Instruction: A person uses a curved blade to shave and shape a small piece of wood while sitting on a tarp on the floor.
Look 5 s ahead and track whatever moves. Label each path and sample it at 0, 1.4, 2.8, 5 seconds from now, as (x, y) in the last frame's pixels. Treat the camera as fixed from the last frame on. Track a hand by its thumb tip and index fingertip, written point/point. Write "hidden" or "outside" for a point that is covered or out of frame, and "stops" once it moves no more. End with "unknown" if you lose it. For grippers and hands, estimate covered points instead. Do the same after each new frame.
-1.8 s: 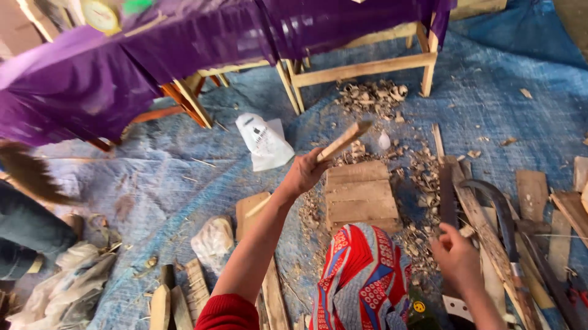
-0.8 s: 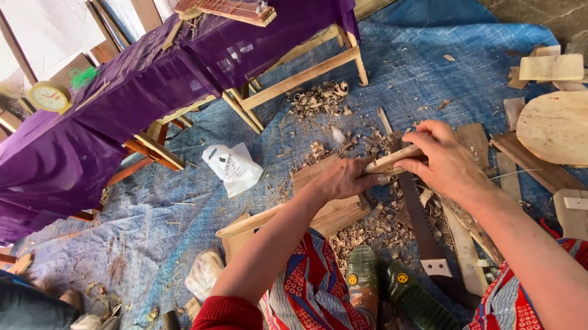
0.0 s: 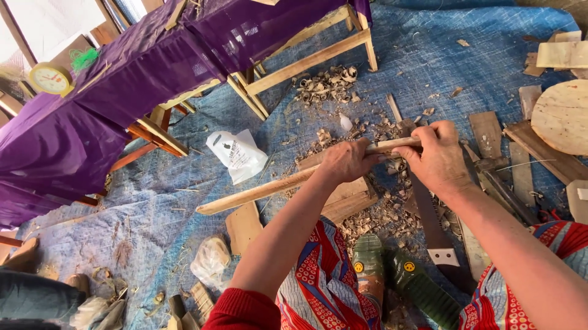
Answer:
long pale wooden slat: (311, 175) (330, 186) (281, 173) hidden
left hand: (383, 157)/(368, 148) (399, 190)/(389, 178) (296, 141)/(280, 159) unknown
right hand: (398, 146)/(416, 138) (442, 111)/(464, 142) (428, 241)/(434, 237) unknown

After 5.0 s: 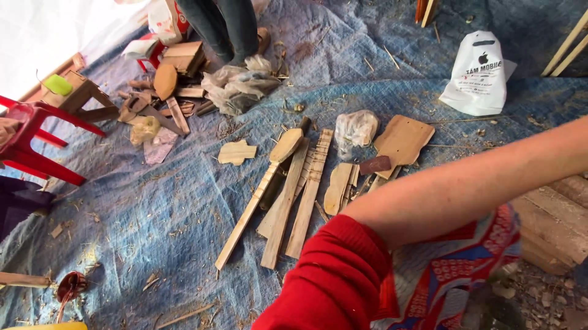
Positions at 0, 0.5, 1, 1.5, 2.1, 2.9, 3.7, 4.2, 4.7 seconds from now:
long pale wooden slat: hidden hidden (565, 104) (566, 116) (576, 125) (577, 141) (587, 160) (584, 160) (562, 171)

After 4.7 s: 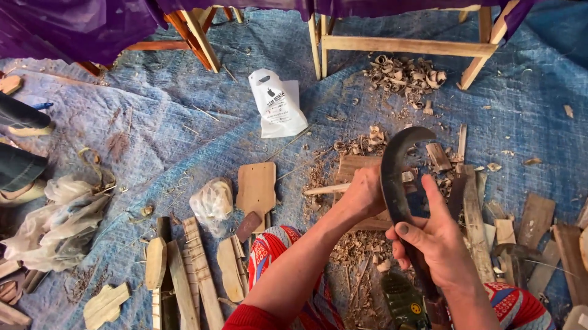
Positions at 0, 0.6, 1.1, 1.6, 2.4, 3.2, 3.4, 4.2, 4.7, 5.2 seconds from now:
long pale wooden slat: (354, 186) (358, 188) (361, 187) (369, 202) (364, 189) (367, 192) (368, 194) (365, 189) (368, 194) (360, 187)
curved billhook blade with wooden handle: (404, 225) (393, 228) (398, 227) (470, 223) (407, 231) (415, 229) (418, 229) (411, 228) (421, 228) (410, 228)
left hand: (396, 183)/(394, 185) (397, 189)/(397, 192) (406, 193)/(407, 196) (419, 205)/(427, 207) (412, 196)/(416, 178) (421, 198)/(421, 185) (420, 199)/(419, 189) (420, 195)/(424, 181) (419, 205)/(424, 186) (407, 195)/(415, 183)
right hand: (400, 227)/(428, 178) (390, 229)/(419, 180) (393, 226)/(424, 178) (455, 203)/(462, 177) (403, 228)/(429, 183) (410, 220)/(426, 185) (411, 218)/(428, 185) (406, 222)/(424, 187) (416, 215)/(431, 188) (408, 226)/(427, 183)

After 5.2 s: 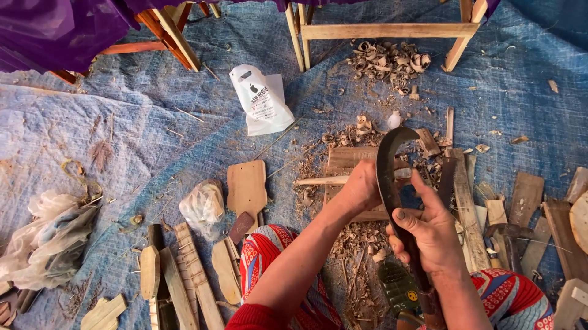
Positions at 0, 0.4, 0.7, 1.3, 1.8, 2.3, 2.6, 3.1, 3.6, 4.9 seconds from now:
curved billhook blade with wooden handle: (399, 220) (418, 211) (397, 215) (423, 212) (395, 216) (407, 216) (405, 219) (403, 217) (397, 215) (407, 216)
left hand: (396, 185)/(403, 172) (402, 179)/(406, 185) (390, 180)/(397, 173) (411, 196)/(412, 197) (402, 179)/(404, 170) (409, 187)/(413, 171) (407, 189)/(410, 178) (410, 182)/(406, 186) (394, 182)/(399, 174) (404, 184)/(398, 185)
right hand: (397, 217)/(414, 172) (415, 205)/(421, 170) (396, 215)/(415, 169) (421, 196)/(425, 179) (398, 217)/(414, 171) (406, 207)/(417, 174) (406, 207)/(418, 178) (404, 205)/(414, 176) (398, 213)/(414, 171) (407, 207)/(415, 176)

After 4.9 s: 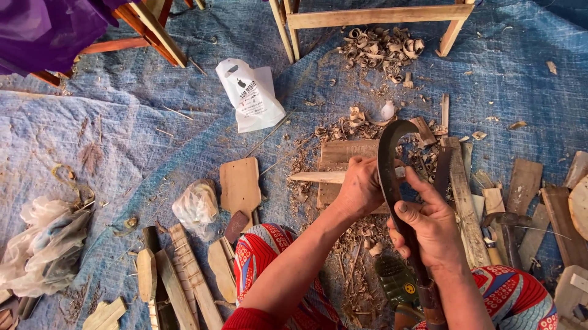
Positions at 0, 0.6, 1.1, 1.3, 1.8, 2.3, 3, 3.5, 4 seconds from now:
long pale wooden slat: (344, 177) (342, 177) (341, 184) (344, 178) (345, 176) (337, 169) (326, 187) (362, 252) (372, 255)
curved billhook blade with wooden handle: (400, 215) (389, 216) (413, 207) (389, 215) (399, 214) (411, 212) (442, 234) (397, 242) (404, 234)
left hand: (396, 181)/(390, 182) (393, 188)/(398, 172) (398, 194)/(398, 199) (399, 183)/(400, 176) (395, 180)/(400, 179) (392, 161)/(393, 156) (362, 201)/(341, 180) (363, 175)/(383, 199) (370, 167)/(401, 202)
right hand: (399, 206)/(406, 173) (388, 214)/(410, 167) (408, 199)/(409, 179) (390, 214)/(411, 167) (400, 210)/(411, 169) (415, 208)/(413, 178) (448, 251)/(440, 196) (404, 260)/(419, 190) (409, 253)/(424, 189)

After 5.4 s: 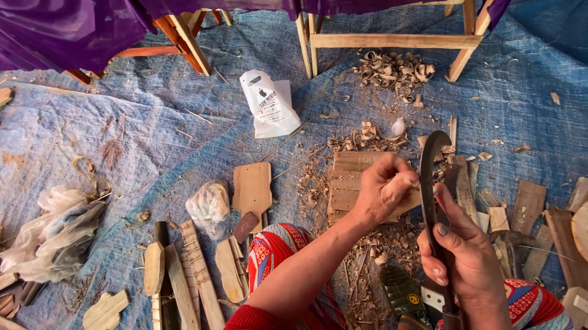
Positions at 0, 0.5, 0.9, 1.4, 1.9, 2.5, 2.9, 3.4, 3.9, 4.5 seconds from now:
long pale wooden slat: (404, 200) (415, 190) (402, 227) (398, 251) (385, 241) (409, 234) (403, 231) (393, 240) (400, 236) (412, 217)
curved billhook blade with wooden handle: (434, 229) (452, 232) (407, 254) (431, 247) (411, 245) (446, 229) (434, 231) (432, 229) (444, 227) (452, 221)
left hand: (414, 178)/(407, 179) (411, 180)/(419, 185) (415, 179)/(423, 213) (429, 209)/(422, 243) (418, 188)/(417, 221) (439, 193)/(459, 193) (429, 181)/(442, 207) (424, 176)/(427, 209) (432, 170)/(428, 205) (445, 166)/(441, 204)
right hand: (437, 232)/(439, 186) (459, 252)/(444, 195) (415, 269)/(436, 198) (430, 269)/(440, 209) (413, 256)/(433, 199) (446, 232)/(467, 187) (435, 238)/(472, 192) (432, 233)/(470, 189) (443, 232)/(478, 188) (452, 229)/(480, 181)

